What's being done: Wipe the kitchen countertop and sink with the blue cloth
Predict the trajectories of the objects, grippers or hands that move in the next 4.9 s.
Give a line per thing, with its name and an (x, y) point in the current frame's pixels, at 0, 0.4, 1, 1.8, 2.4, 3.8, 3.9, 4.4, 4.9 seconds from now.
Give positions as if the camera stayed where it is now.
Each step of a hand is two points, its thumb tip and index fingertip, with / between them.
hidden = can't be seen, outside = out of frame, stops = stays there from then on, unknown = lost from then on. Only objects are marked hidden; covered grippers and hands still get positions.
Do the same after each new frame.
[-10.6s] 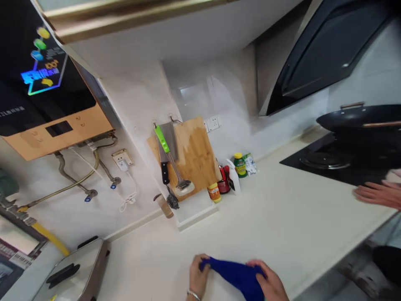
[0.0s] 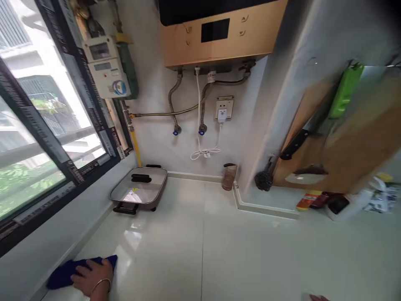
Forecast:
blue cloth: (81, 271) (144, 232) (257, 270) (168, 246) (269, 245) (267, 262) (264, 262) (262, 266) (268, 257)
left hand: (101, 260)/(88, 263) (158, 233)/(148, 228) (265, 290)/(261, 263) (175, 254)/(172, 238) (276, 263)/(276, 241) (248, 278)/(261, 271) (249, 281)/(260, 273) (248, 279)/(248, 278) (245, 247)/(244, 246)

